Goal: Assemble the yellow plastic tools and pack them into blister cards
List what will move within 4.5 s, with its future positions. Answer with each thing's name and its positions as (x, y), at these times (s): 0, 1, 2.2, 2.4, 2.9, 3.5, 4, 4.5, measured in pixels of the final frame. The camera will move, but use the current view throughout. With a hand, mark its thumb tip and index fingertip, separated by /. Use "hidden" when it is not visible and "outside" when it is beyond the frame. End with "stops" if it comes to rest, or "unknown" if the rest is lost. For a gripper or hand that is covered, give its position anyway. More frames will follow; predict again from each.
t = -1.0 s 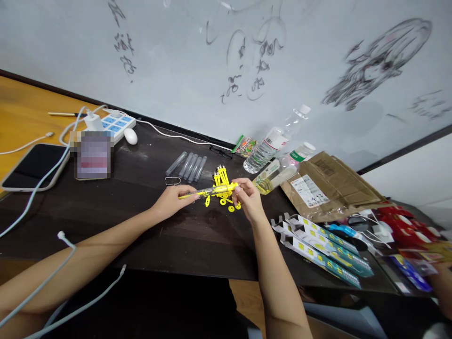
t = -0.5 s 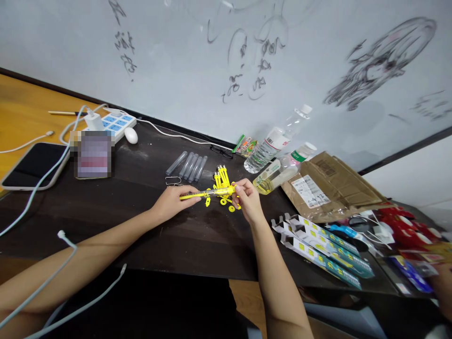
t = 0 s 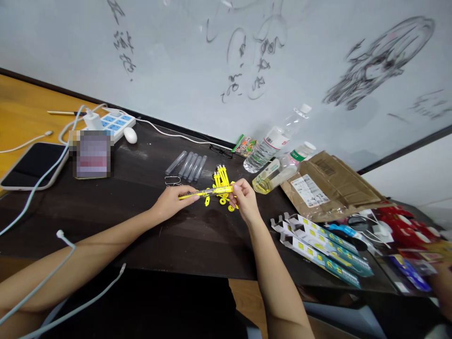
yellow plastic tool with clear tube and hook: (205, 192) (206, 195) (205, 194) (205, 193) (203, 192) (203, 195) (198, 183) (199, 186)
right hand: (234, 186)/(235, 189) (234, 184)/(237, 194) (229, 189)/(228, 186) (234, 186)/(227, 185) (231, 188)/(231, 186) (230, 188)/(229, 186) (247, 183)/(244, 182) (245, 187)/(242, 187)

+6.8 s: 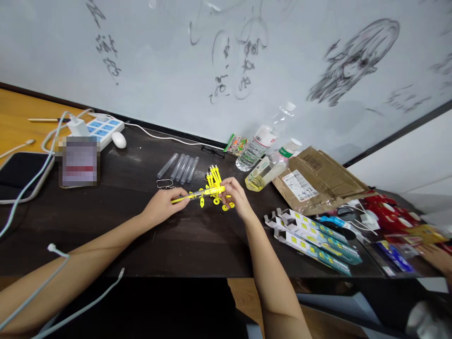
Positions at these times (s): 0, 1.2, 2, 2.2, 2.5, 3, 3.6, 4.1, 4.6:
left hand: (188, 200)/(187, 202) (189, 202)/(188, 202) (189, 202)/(188, 202) (190, 203)/(188, 203) (189, 202)/(188, 203) (189, 202)/(188, 203) (189, 199)/(186, 206) (193, 203)/(191, 208) (193, 203)/(195, 209)

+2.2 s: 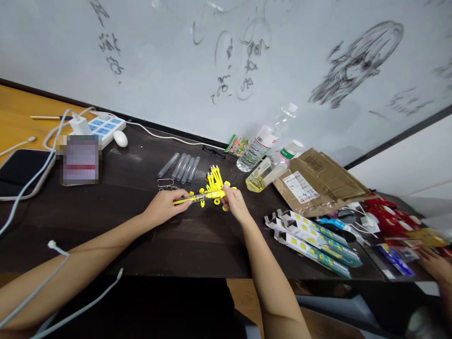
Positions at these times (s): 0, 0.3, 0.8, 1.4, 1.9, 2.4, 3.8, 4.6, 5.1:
yellow plastic tool with clear tube and hook: (198, 197) (197, 197) (197, 197) (196, 195) (196, 199) (197, 201) (184, 213) stops
small yellow plastic cap: (223, 193) (222, 193) (223, 193) (222, 188) (220, 187) (223, 186) (206, 196) (207, 200) (209, 201)
left hand: (190, 202)/(189, 203) (190, 202)/(189, 202) (190, 201)/(188, 202) (190, 198)/(187, 205) (194, 203)/(192, 208) (194, 203)/(195, 208) (195, 207)/(202, 193) (195, 211)/(205, 199) (196, 212)/(205, 199)
right hand: (225, 185)/(226, 199) (222, 188)/(225, 197) (224, 186)/(223, 194) (219, 193)/(217, 186) (219, 193)/(218, 185) (222, 190)/(221, 184) (204, 201)/(203, 193) (208, 199)/(209, 200) (210, 195)/(211, 205)

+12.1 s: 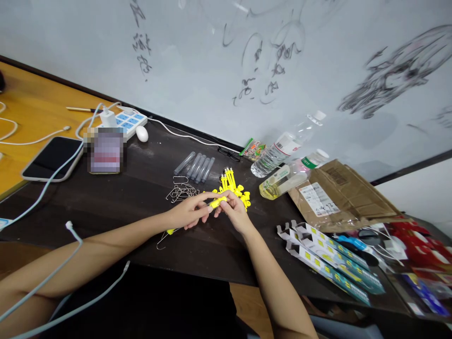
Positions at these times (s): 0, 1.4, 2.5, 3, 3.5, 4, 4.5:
right hand: (221, 202)/(219, 201) (224, 199)/(223, 201) (222, 197)/(223, 206) (226, 200)/(223, 199) (223, 200)/(224, 207) (225, 199)/(223, 205) (227, 195)/(223, 199)

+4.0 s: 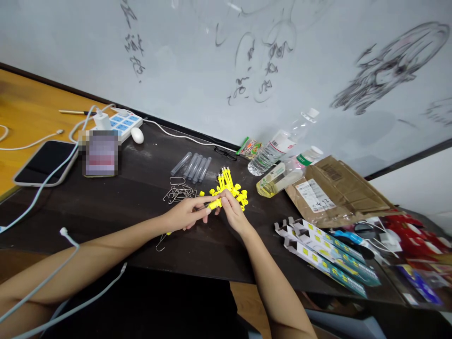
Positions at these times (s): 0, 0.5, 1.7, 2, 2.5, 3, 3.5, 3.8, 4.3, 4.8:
yellow plastic tool with clear tube and hook: (196, 215) (194, 212) (176, 186) (178, 189) (177, 189) (185, 205) (187, 205) (187, 206) (188, 207) (191, 210)
small yellow plastic cap: (220, 202) (219, 194) (187, 159) (190, 162) (186, 163) (203, 184) (207, 185) (204, 184) (202, 183) (208, 186)
metal wire loop: hidden hidden hidden (191, 193) (204, 176) (207, 206) (201, 206) (202, 202) (207, 198) (206, 195)
left hand: (209, 211)/(217, 195) (209, 204)/(213, 189) (185, 172)/(186, 167) (187, 174)/(188, 169) (185, 174)/(186, 170) (202, 197)/(201, 191) (202, 201)/(203, 191) (202, 198)/(204, 193) (200, 190)/(202, 192) (206, 197)/(205, 193)
right hand: (222, 198)/(220, 205) (224, 195)/(220, 199) (190, 203)/(192, 203) (193, 203)/(193, 201) (207, 178)/(209, 175) (212, 196)/(219, 198) (204, 201)/(206, 206) (205, 200)/(207, 206) stops

